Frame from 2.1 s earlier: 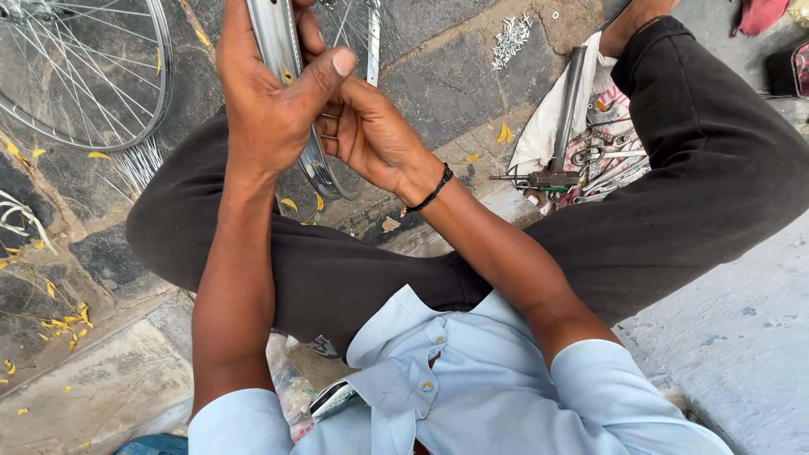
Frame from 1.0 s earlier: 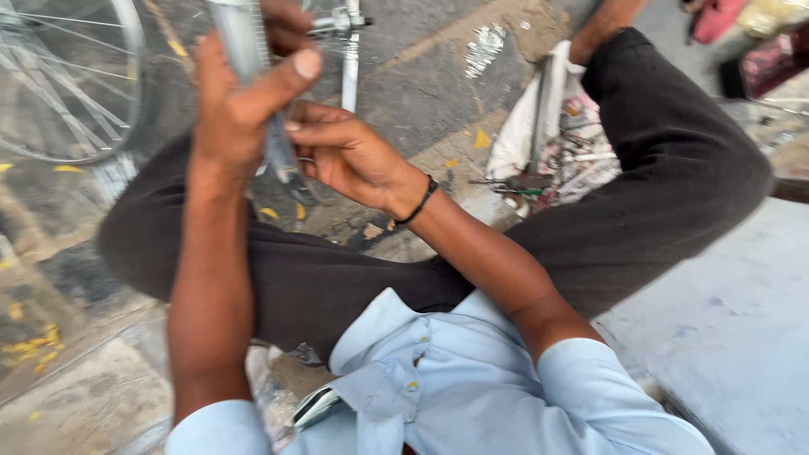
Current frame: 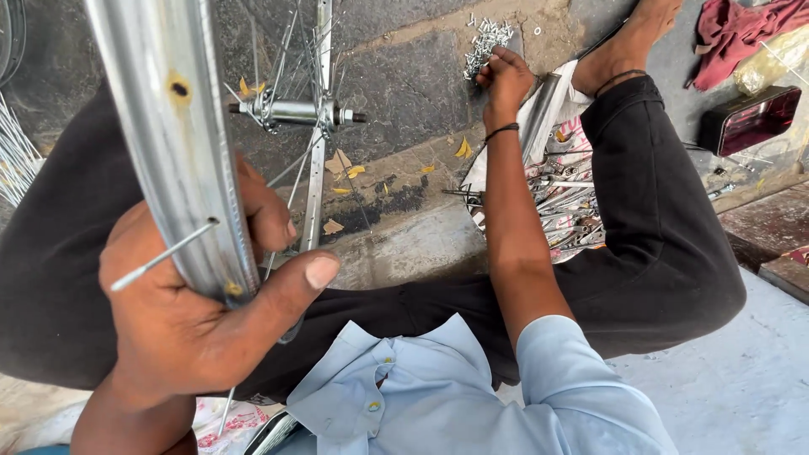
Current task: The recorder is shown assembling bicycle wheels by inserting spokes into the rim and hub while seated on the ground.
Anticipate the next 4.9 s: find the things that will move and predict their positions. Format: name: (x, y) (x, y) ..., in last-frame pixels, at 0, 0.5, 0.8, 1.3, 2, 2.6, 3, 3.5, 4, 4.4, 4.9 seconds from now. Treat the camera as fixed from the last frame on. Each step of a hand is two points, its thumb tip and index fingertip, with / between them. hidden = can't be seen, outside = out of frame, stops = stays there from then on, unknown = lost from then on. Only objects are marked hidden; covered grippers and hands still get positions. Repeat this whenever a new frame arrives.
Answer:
partly laced silver bicycle wheel: (209, 139) (254, 208) (259, 246) (235, 243) (225, 201) (232, 182) (229, 176) (227, 170) (226, 184) (219, 176) (210, 188)
small silver spoke nipple: hidden (533, 43) (540, 27) (557, 3) (130, 340) (131, 324) (183, 243) (165, 280) (159, 247) hidden hidden
left hand: (326, 253)/(278, 239) (336, 255)/(283, 232) (318, 265)/(260, 215) (286, 275)/(245, 230) (337, 277)/(298, 228) (348, 256)/(309, 214) (336, 244)/(296, 201) (331, 239)/(304, 197) (317, 255)/(301, 163) (323, 260)/(257, 208) (290, 216)/(230, 171)
right hand: (499, 57)/(500, 47) (540, 44)/(537, 34) (540, 29)/(538, 18) outside (145, 305)/outside (117, 307)/(77, 341) (174, 273)/(251, 294) (149, 299)/(216, 305) (138, 259)/(199, 281) outside (430, 167)/(409, 150)

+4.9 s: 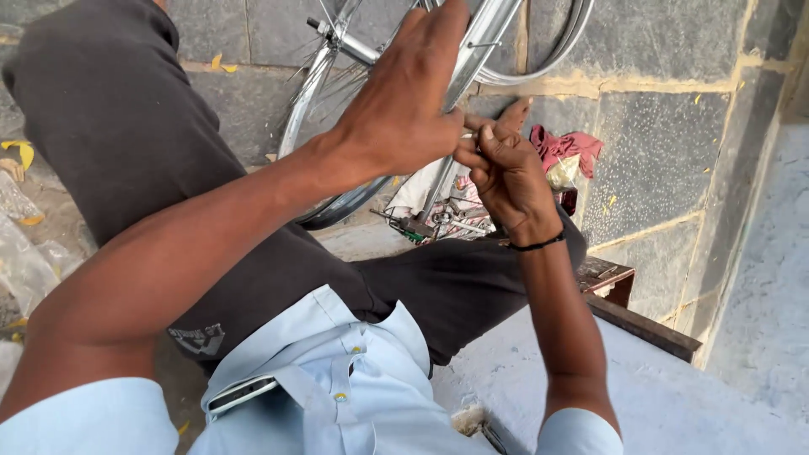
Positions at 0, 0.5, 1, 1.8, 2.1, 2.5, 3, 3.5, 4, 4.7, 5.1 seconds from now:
partly laced silver bicycle wheel: (404, 63) (415, 63) (424, 59) (426, 61) (424, 60) (424, 62) (421, 62) (447, 83) (479, 39) (454, 24) (465, 36)
small silver spoke nipple: (479, 136) (508, 156) (548, 58) (540, 65) (536, 68) (515, 73) (542, 79) hidden hidden hidden hidden
left hand: (445, 108)/(463, 51) (466, 109)/(492, 28) (514, 114)/(503, 41) (503, 116)/(508, 42) (504, 119)/(508, 42) (486, 121)/(500, 65) (503, 121)/(502, 64) (517, 93)/(509, 33) (471, 98)/(466, 44) (507, 88)/outside (506, 114)/(521, 49)
right hand: (490, 132)/(471, 122) (518, 148)/(510, 136) (569, 66)/(564, 38) (560, 69)/(594, 4) (553, 65)/(585, 14) (524, 78)/(588, 115) (532, 71)/(584, 106) (393, 114)/(400, 107) (424, 45)/(437, 26) (471, 46)/(464, 20) (463, 33)/(467, 19)

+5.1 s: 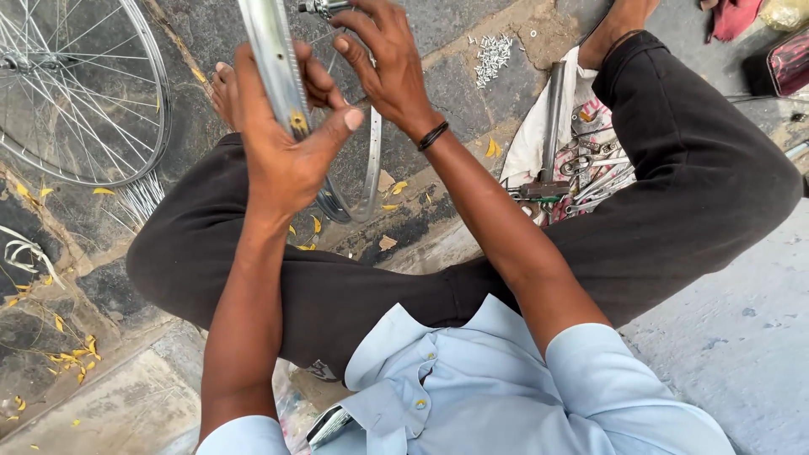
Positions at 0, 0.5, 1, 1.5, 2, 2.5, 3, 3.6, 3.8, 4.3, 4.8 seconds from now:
partly laced silver bicycle wheel: (297, 70) (305, 68) (302, 68) (305, 81) (288, 57) outside (286, 2) (307, 46) (293, 60) (282, 78) (281, 72)
small silver spoke nipple: hidden hidden hidden hidden hidden hidden (495, 13) outside (271, 31) (287, 46) (314, 59)
left hand: (362, 110)/(303, 58) (366, 112)/(320, 58) (351, 85)/(306, 37) (352, 83)/(311, 34) (338, 98)/(293, 49) (324, 108)/(284, 86) (338, 109)/(303, 78) (361, 84)/(328, 43) (360, 94)/(325, 62) (356, 71)/(339, 68) (363, 82)/(334, 75)
right hand: (335, 41)/(339, 19) (339, 52)/(345, 35) (340, 82)/(323, 97) (342, 95)/(320, 105) (505, 57)/(507, 55) (472, 45)/(466, 35) (495, 4)/(488, 3) outside (291, 25)/(253, 21) (295, 37)/(275, 40) (319, 60)/(359, 29)

